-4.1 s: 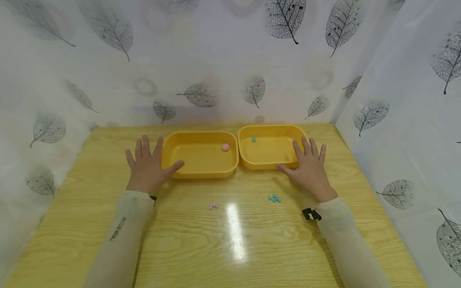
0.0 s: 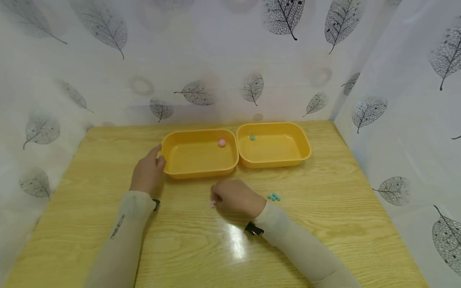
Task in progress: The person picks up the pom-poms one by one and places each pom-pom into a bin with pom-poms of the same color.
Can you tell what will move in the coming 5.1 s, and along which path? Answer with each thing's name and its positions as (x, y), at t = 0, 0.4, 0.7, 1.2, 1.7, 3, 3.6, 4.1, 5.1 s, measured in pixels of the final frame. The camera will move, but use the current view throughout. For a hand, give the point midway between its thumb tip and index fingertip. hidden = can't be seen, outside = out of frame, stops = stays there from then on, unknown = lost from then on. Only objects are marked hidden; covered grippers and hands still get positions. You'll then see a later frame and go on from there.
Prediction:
small pink pom-pom: (212, 206) hidden hidden hidden hidden hidden hidden hidden (207, 157)
right hand: (217, 203) (221, 197) (220, 189) (224, 177) (227, 173) (212, 134) (208, 136) (202, 148) (212, 153)

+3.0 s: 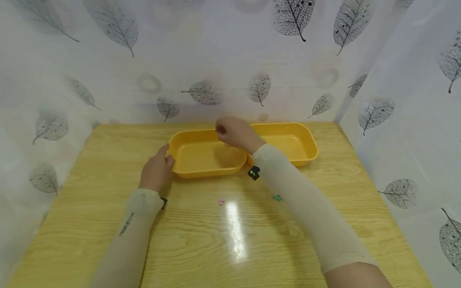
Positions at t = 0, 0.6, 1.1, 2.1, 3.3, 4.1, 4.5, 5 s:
right hand: (219, 134) (214, 136) (209, 147) (219, 153) (219, 194) (223, 202) stops

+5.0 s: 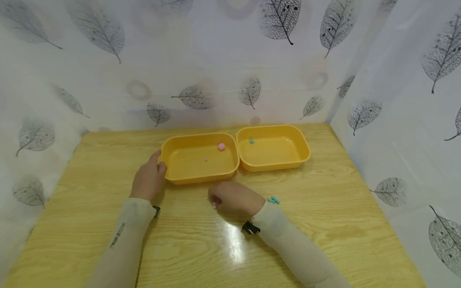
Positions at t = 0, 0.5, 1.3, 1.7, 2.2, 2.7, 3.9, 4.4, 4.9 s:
right hand: (218, 205) (217, 204) (215, 188) (216, 176) (224, 169) (226, 165) (213, 145) (210, 149) (208, 156)

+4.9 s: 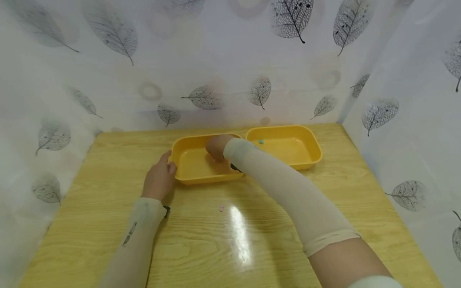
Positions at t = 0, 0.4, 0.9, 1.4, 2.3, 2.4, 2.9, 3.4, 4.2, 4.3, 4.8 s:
right hand: (217, 156) (219, 158) (219, 157) (226, 175) (223, 206) (223, 207) (224, 209) (222, 207) (227, 206) (227, 206) (227, 202)

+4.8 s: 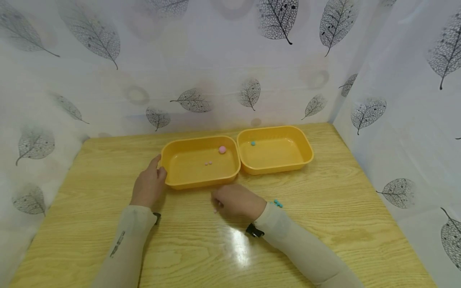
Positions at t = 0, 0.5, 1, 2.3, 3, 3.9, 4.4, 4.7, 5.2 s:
right hand: (219, 206) (221, 198) (223, 200) (221, 187) (227, 168) (233, 160) (233, 159) (229, 153) (214, 142)

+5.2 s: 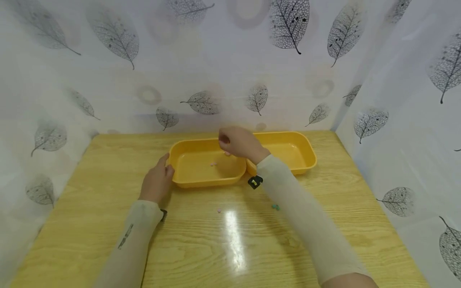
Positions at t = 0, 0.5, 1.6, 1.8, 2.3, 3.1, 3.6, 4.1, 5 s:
right hand: (222, 143) (216, 143) (224, 158) (224, 158) (218, 155) (240, 172) (233, 182) (233, 184) (231, 187)

